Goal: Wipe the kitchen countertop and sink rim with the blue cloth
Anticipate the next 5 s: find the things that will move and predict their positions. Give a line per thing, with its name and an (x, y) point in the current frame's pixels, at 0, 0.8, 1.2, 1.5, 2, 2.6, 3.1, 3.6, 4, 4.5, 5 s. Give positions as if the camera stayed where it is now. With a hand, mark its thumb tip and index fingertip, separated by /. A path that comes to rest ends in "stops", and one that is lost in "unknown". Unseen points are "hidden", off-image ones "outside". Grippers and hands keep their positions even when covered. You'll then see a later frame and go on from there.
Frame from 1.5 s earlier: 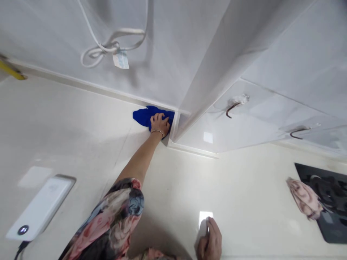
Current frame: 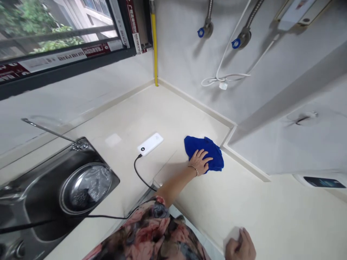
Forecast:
blue cloth: (204, 153) (206, 150) (209, 148) (209, 147) (208, 151) (211, 168) (218, 167) (222, 165) (219, 168) (213, 177) (215, 176)
left hand: (208, 164)/(212, 158) (212, 162)/(216, 154) (215, 158)/(218, 151) (215, 158)/(218, 151) (213, 166)/(217, 157) (214, 185)/(219, 175) (222, 183)/(227, 174) (227, 180)/(231, 172) (221, 185)/(226, 177) (222, 190)/(224, 182) (224, 195)/(228, 181)

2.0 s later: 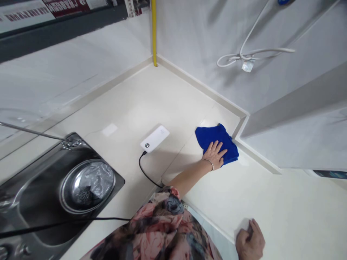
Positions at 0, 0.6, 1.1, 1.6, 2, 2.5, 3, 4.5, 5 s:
blue cloth: (217, 144) (221, 161) (227, 160) (231, 158) (229, 161) (224, 171) (225, 170) (229, 171) (229, 169)
left hand: (224, 159)/(227, 150) (225, 179)/(229, 169) (232, 177)/(237, 167) (237, 174)/(241, 164) (231, 179)/(236, 171) (233, 185)/(234, 176) (235, 189)/(238, 175) (236, 190)/(241, 178) (237, 189)/(242, 177)

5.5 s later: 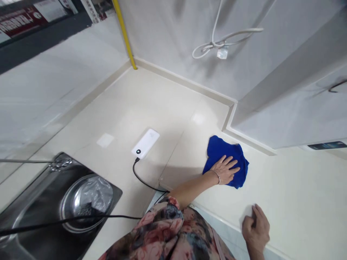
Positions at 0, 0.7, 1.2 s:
left hand: (234, 175)/(239, 168) (236, 175)/(239, 167) (220, 161)/(229, 157)
right hand: (250, 216)/(253, 206) (251, 216)/(255, 205) (229, 163)/(235, 154)

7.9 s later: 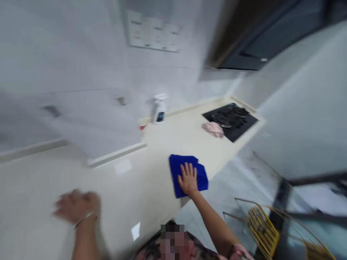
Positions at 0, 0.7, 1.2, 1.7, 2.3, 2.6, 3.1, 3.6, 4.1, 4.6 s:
blue cloth: (188, 175) (188, 176) (189, 177) (188, 164) (199, 143) (191, 127) (176, 125) (172, 150) (184, 160) (158, 135)

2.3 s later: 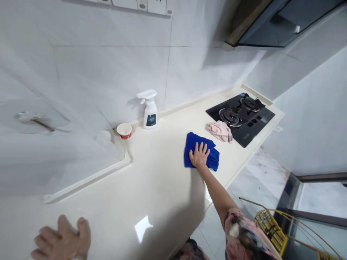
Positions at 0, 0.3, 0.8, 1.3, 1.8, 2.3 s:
blue cloth: (201, 152) (191, 130) (172, 128) (168, 165) (182, 178) (150, 144)
right hand: (192, 151)/(198, 143) (183, 129)/(188, 122) (162, 130)/(163, 122) (154, 174)/(152, 160) (172, 186)/(167, 172) (140, 148)/(141, 137)

